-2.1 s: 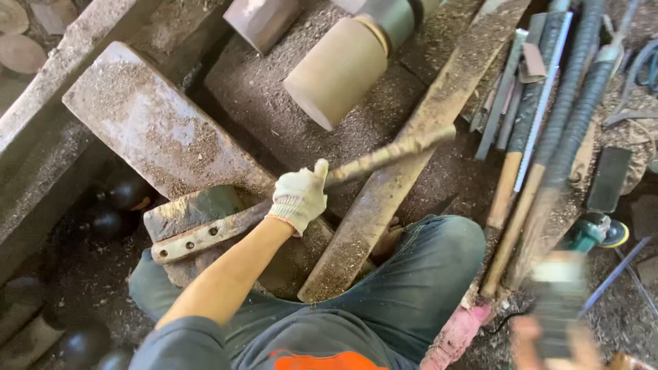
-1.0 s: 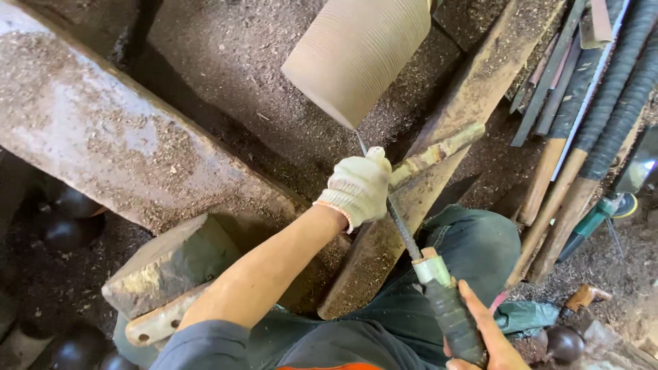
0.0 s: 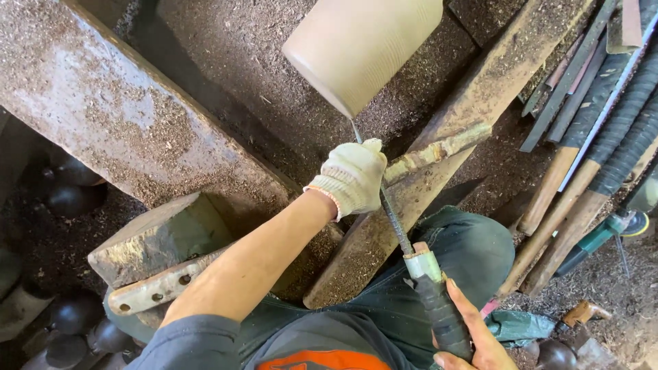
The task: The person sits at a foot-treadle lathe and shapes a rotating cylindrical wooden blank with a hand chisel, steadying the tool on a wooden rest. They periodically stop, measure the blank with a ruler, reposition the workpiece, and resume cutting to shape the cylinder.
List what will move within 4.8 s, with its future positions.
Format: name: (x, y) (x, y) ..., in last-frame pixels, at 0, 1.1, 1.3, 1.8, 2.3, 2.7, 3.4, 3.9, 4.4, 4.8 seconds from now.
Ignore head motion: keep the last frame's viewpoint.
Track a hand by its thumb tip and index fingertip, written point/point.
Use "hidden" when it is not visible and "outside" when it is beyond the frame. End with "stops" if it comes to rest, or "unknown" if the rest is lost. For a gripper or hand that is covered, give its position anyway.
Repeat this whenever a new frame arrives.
long chisel with black-wrapped handle: (428, 281) (428, 277) (433, 276) (427, 279) (417, 281) (415, 280) (418, 277) (413, 275) stops
left hand: (368, 191)/(365, 178) (369, 186)/(365, 172) (369, 187)/(364, 174) (364, 186)/(361, 173) (359, 188)/(357, 176) (360, 187)/(358, 175) (358, 187)/(355, 173) stops
right hand: (436, 358)/(449, 287) (437, 354)/(446, 280) (443, 358)/(450, 275) (432, 359)/(449, 283) (423, 357)/(438, 285) (424, 359)/(436, 283) (432, 355)/(437, 281) (425, 359)/(431, 282) (424, 357)/(424, 286) (425, 351)/(423, 285)

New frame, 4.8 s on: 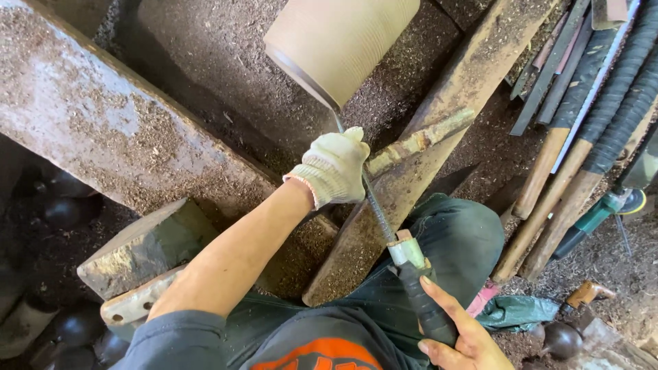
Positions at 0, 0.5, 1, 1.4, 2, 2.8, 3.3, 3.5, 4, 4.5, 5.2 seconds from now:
long chisel with black-wrapped handle: (411, 269) (407, 271) (405, 272) (405, 268) (409, 270) (407, 265) (425, 276) (427, 277) (421, 281) (420, 276) (415, 277)
left hand: (351, 187)/(349, 169) (349, 182)/(351, 169) (353, 185)/(354, 166) (352, 184)/(353, 165) (356, 186)/(357, 164) (355, 187)/(355, 160) (358, 167)/(371, 146) (365, 165)/(368, 145) (364, 188)/(360, 173) (361, 185)/(358, 171) (360, 189)/(355, 169)
right hand: (422, 351)/(420, 284) (413, 354)/(418, 288) (409, 352)/(418, 290) (412, 346)/(417, 284) (414, 351)/(421, 287) (414, 344)/(417, 281) (432, 355)/(438, 295) (433, 359)/(439, 294) (429, 364)/(435, 301) (428, 361)/(431, 295) (422, 359)/(425, 296)

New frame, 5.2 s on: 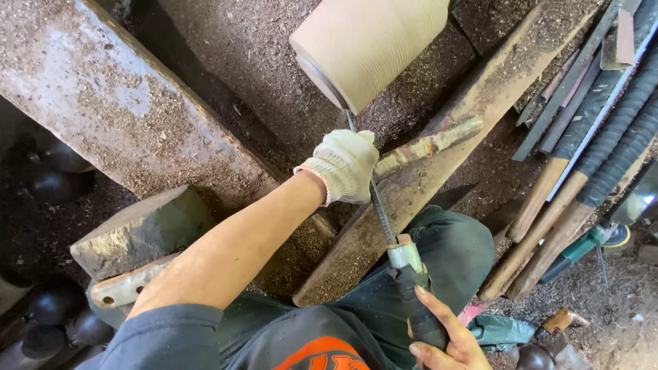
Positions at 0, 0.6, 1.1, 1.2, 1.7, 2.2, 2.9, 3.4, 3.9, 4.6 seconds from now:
long chisel with black-wrapped handle: (408, 273) (410, 272) (415, 274) (415, 274) (411, 271) (414, 267) (408, 264) (412, 258) (412, 255) (416, 266)
wooden tool rest bar with holes: (311, 192) (310, 190) (315, 191) (316, 191) (311, 190) (308, 190) (305, 190) (303, 189) (299, 184) (306, 187)
left hand: (356, 186)/(350, 166) (357, 186)/(353, 171) (365, 189)/(361, 166) (365, 191)/(358, 168) (359, 184)/(354, 163) (357, 184)/(352, 169) (354, 181)/(350, 163) (355, 176)/(350, 159) (354, 168)/(351, 149) (350, 180)/(345, 157)
right hand: (416, 355)/(418, 293) (418, 348)/(419, 293) (422, 355)/(426, 295) (421, 354)/(426, 297) (418, 354)/(422, 292) (423, 343)/(422, 287) (415, 339)/(418, 282) (419, 335)/(422, 283) (422, 332)/(422, 280) (426, 348)/(430, 289)

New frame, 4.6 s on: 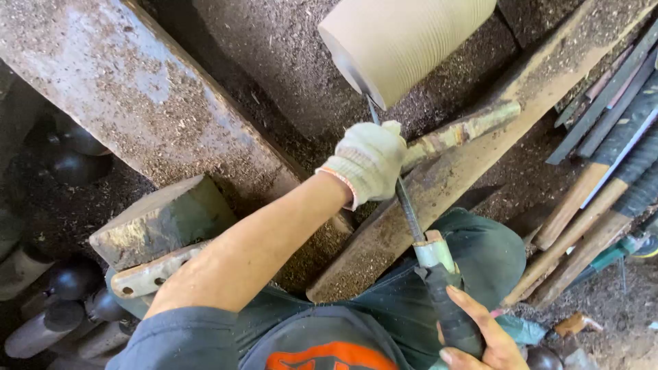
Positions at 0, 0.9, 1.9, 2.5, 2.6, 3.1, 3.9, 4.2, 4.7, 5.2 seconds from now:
long chisel with black-wrapped handle: (439, 270) (432, 266) (429, 265) (432, 260) (434, 260) (435, 266) (434, 258) (433, 253) stops
wooden tool rest bar with holes: (334, 182) (334, 177) (327, 181) (319, 182) (320, 184) (327, 187) (317, 187) (318, 182) (321, 181) (322, 178)
right hand: (445, 354)/(453, 295) (439, 349)/(442, 294) (436, 344)/(441, 289) (440, 337)/(440, 286) (440, 338)/(442, 284) (441, 343)/(447, 288) (441, 337)/(444, 285) (441, 330)/(441, 272) stops

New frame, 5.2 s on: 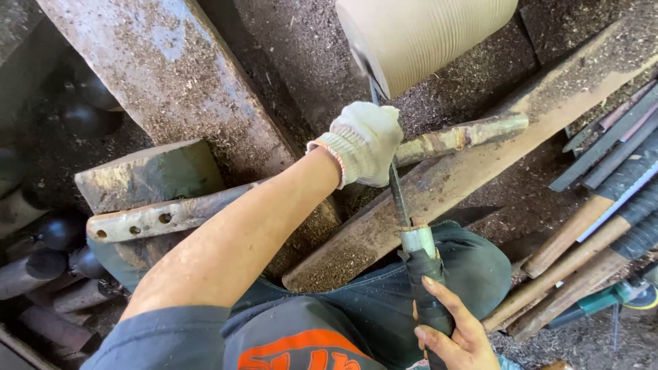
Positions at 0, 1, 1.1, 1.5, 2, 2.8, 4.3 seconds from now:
long chisel with black-wrapped handle: (421, 257) (418, 256) (417, 255) (423, 256) (421, 251) (421, 251) (417, 244)
right hand: (421, 336)/(428, 284) (418, 336)/(428, 282) (417, 335)/(426, 281) (424, 332)/(429, 282) (421, 327)/(428, 274) (419, 327)/(427, 278) (417, 320)/(423, 270)

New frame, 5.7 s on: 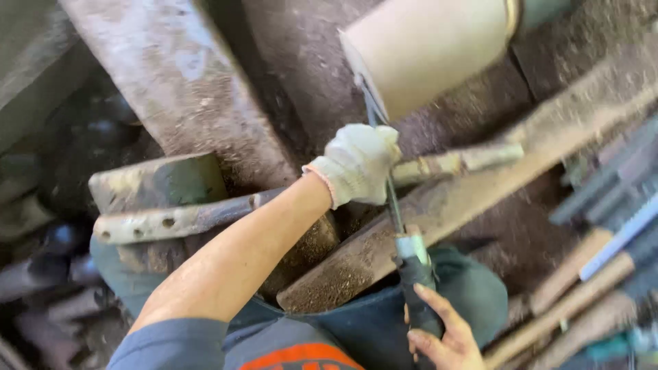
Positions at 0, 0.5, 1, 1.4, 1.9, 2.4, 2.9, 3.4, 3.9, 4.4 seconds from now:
long chisel with black-wrapped handle: (414, 265) outside outside outside (619, 180) stops
wooden tool rest bar with holes: (314, 191) (299, 213) (303, 271) (299, 252) stops
steel ruler: (620, 236) (620, 236) (620, 236) (620, 236) (620, 236) outside outside outside (145, 343) (257, 230)
left hand: (383, 180)/(386, 164) (288, 219)/(284, 188) (297, 274)/(258, 235) (320, 159)/(286, 153) (345, 162)/(280, 128) (342, 137)/(293, 55) (304, 197)/(259, 153) (306, 206)/(265, 161) (383, 294)/(390, 302) (291, 200)/(283, 183)
right hand: (415, 337)/(421, 289) outside/(524, 347) outside outside (616, 249)/(637, 239) (580, 262)/(613, 249) (568, 268)/(568, 267) (588, 267)/(596, 267) (457, 294)/(451, 290) (409, 117)/(412, 111)

